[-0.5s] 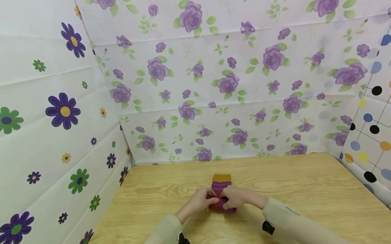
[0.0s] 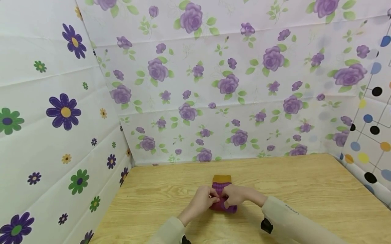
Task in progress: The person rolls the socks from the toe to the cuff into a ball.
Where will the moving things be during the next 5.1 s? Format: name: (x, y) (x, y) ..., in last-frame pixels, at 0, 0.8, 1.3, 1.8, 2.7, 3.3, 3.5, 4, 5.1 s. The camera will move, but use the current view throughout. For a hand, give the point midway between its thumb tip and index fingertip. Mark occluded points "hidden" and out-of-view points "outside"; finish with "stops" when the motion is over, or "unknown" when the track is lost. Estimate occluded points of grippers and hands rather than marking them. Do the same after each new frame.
left hand: (217, 197) (217, 194) (217, 192) (215, 200) (217, 195) (217, 194) (217, 193) (217, 187) (214, 183)
right hand: (223, 203) (222, 197) (222, 197) (223, 194) (221, 189) (221, 193) (221, 192) (220, 189) (223, 184)

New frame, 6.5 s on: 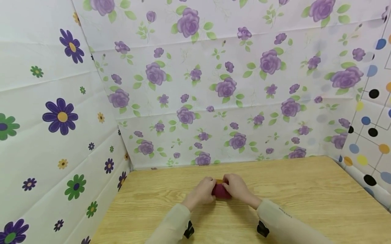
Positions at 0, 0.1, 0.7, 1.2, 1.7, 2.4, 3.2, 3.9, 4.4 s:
purple and maroon socks with mustard cuffs: (221, 190) (221, 191) (223, 195) (221, 195) (220, 196) (219, 191) (223, 181) (219, 181) (221, 184)
left hand: (213, 190) (214, 192) (216, 197) (215, 192) (214, 187) (212, 181) (218, 177) stops
right hand: (220, 183) (220, 184) (222, 195) (220, 192) (219, 192) (216, 189) (220, 176) stops

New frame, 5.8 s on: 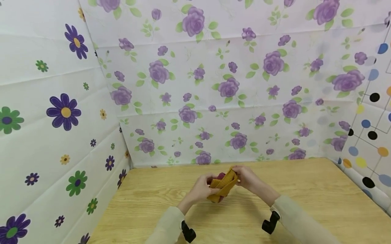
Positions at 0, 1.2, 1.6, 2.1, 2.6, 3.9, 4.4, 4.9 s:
purple and maroon socks with mustard cuffs: (222, 186) (222, 192) (219, 188) (215, 169) (215, 161) (228, 174) (229, 173) (225, 174)
left hand: (218, 183) (219, 184) (217, 178) (210, 163) (209, 154) (228, 167) (228, 165) (223, 164)
right hand: (227, 169) (223, 174) (224, 171) (228, 168) (218, 177) (230, 167) (231, 166) (229, 171)

